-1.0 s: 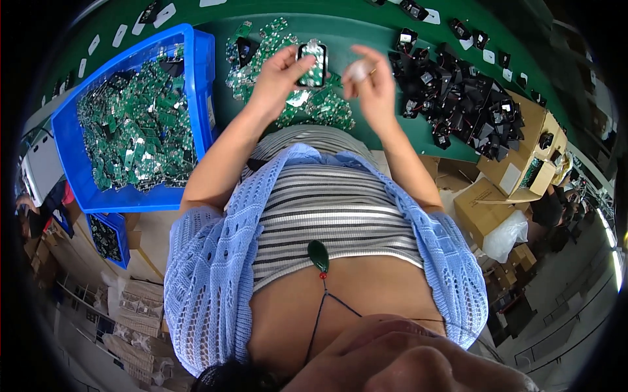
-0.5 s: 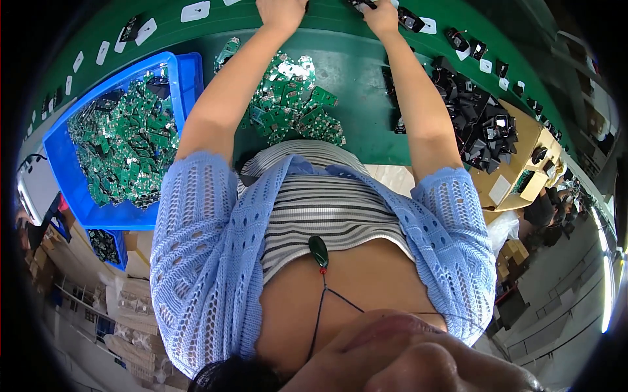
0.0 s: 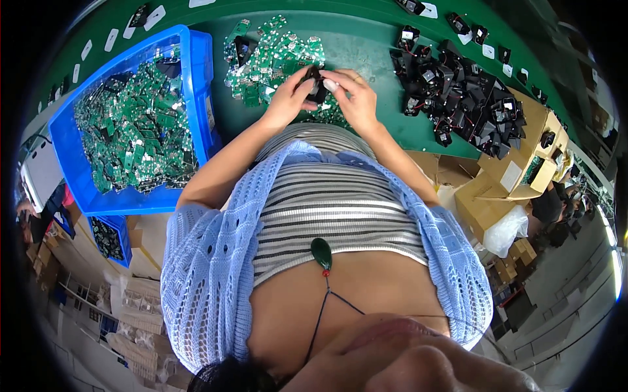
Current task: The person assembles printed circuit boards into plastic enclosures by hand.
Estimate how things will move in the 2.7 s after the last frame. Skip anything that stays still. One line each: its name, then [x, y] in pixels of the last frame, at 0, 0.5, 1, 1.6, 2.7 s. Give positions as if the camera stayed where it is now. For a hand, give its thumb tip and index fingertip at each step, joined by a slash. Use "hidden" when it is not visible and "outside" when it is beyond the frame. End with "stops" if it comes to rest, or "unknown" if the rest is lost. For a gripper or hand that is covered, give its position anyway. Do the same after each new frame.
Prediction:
black plastic enclosure with circuit board: outside [294, 7] [269, 26] stops
black plastic enclosure: [315, 85] [288, 90] [326, 107] [319, 104] [315, 114]
green circuit board: [333, 74] [334, 67] [349, 82] [337, 115] [333, 103]
left hand: [312, 78]/[313, 67] [287, 88]/[288, 83] [327, 109]/[328, 92] [317, 100]/[319, 87] [316, 105]/[316, 89]
right hand: [327, 83]/[326, 67] [343, 77]/[349, 68] [353, 90]/[351, 79] [356, 131]/[373, 106] [354, 114]/[368, 89]

